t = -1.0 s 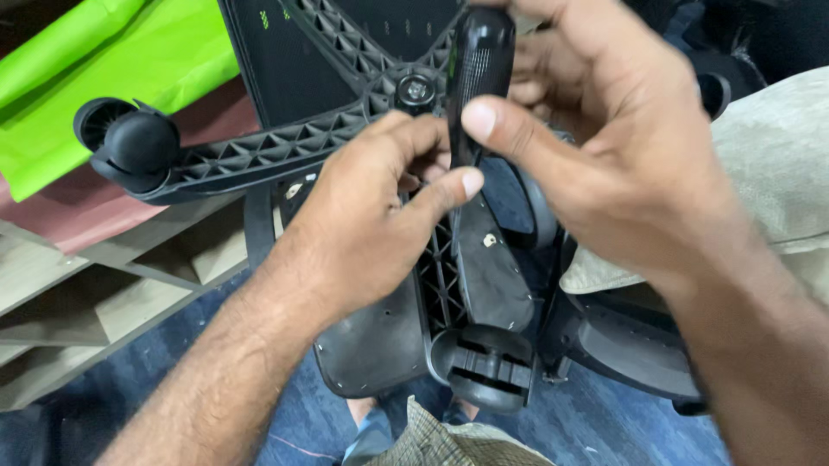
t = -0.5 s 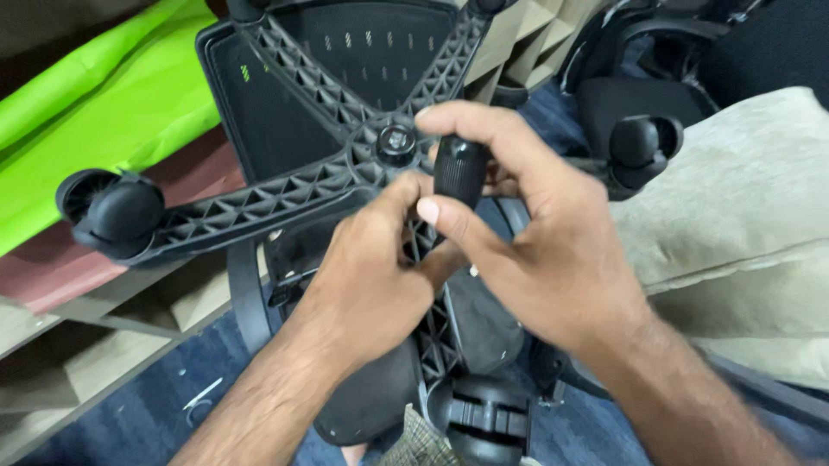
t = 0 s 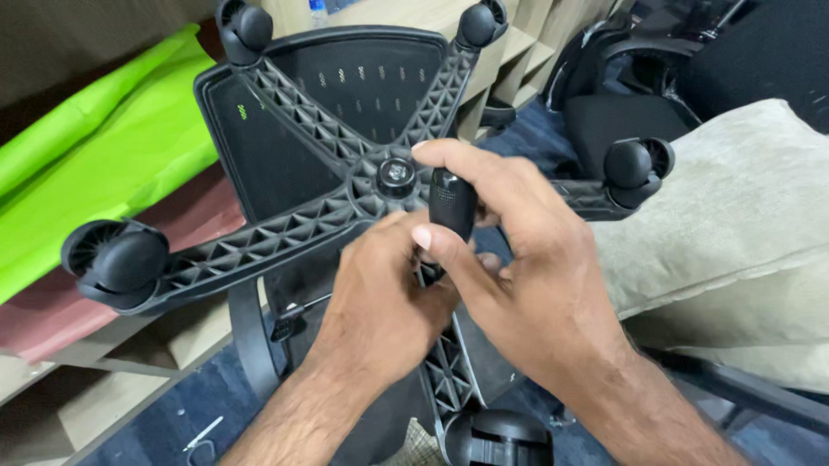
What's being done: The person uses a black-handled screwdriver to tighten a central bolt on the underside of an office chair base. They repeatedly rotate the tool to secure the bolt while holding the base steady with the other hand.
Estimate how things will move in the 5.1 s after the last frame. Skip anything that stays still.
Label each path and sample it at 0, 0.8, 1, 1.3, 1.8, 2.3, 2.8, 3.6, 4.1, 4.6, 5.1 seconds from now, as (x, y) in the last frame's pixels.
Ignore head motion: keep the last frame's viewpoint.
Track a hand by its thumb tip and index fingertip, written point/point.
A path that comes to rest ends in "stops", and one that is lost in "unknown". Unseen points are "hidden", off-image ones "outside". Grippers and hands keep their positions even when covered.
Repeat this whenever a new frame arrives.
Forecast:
black-handled screwdriver: (447, 220) (440, 215) (453, 208) (456, 203) (450, 217) (464, 217) (465, 207) (427, 201) (410, 210) (414, 208) (419, 202)
left hand: (457, 270)/(454, 231) (434, 278)/(446, 239) (445, 273)/(448, 246) (462, 271)/(458, 240) (446, 284)/(453, 248) (473, 283)/(461, 235) (477, 278)/(453, 243) (446, 275)/(422, 251) (421, 276)/(430, 251) (412, 275)/(424, 255) (429, 262)/(441, 237)
right hand: (426, 234)/(428, 150) (422, 232)/(418, 137) (417, 222)/(438, 138) (430, 222)/(446, 137) (420, 224)/(436, 144) (437, 226)/(442, 152) (439, 228)/(436, 134) (415, 220)/(406, 129) (395, 239)/(384, 151) (399, 235)/(396, 150) (414, 221)/(410, 143)

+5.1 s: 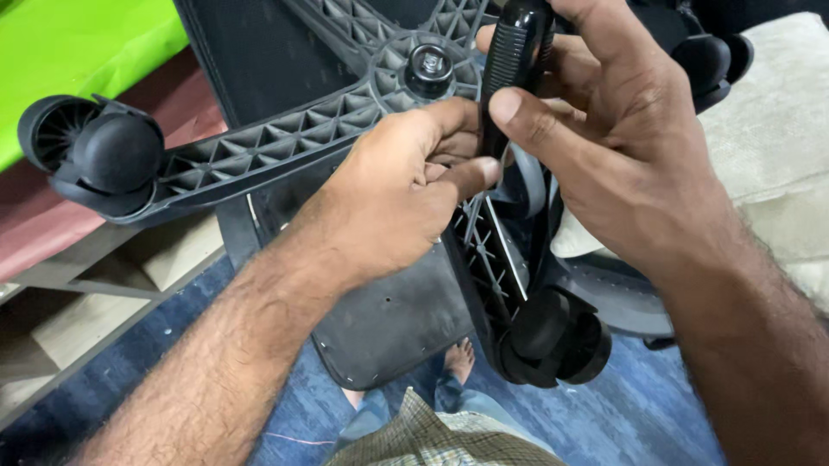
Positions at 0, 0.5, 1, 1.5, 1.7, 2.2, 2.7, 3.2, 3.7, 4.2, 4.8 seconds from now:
black-handled screwdriver: (505, 88) (500, 97) (504, 109) (506, 109) (505, 108) (482, 107) (506, 64) (487, 99) (509, 75) (509, 78) (504, 84)
left hand: (507, 165)/(513, 139) (489, 188)/(492, 160) (519, 193)/(474, 172) (513, 182)/(469, 162) (515, 183)/(496, 141) (485, 186)/(455, 171) (508, 165)/(499, 141) (486, 187)/(473, 161) (496, 166)/(492, 142) (498, 165)/(492, 152) (485, 168)/(490, 138)
right hand: (505, 108)/(512, 3) (481, 132)/outside (510, 136)/(510, 3) (520, 140)/(531, 2) (513, 143)/(511, 9) (480, 134)/(486, 2) (475, 102)/outside (470, 116)/outside (498, 86)/outside (504, 100)/outside (489, 99)/outside

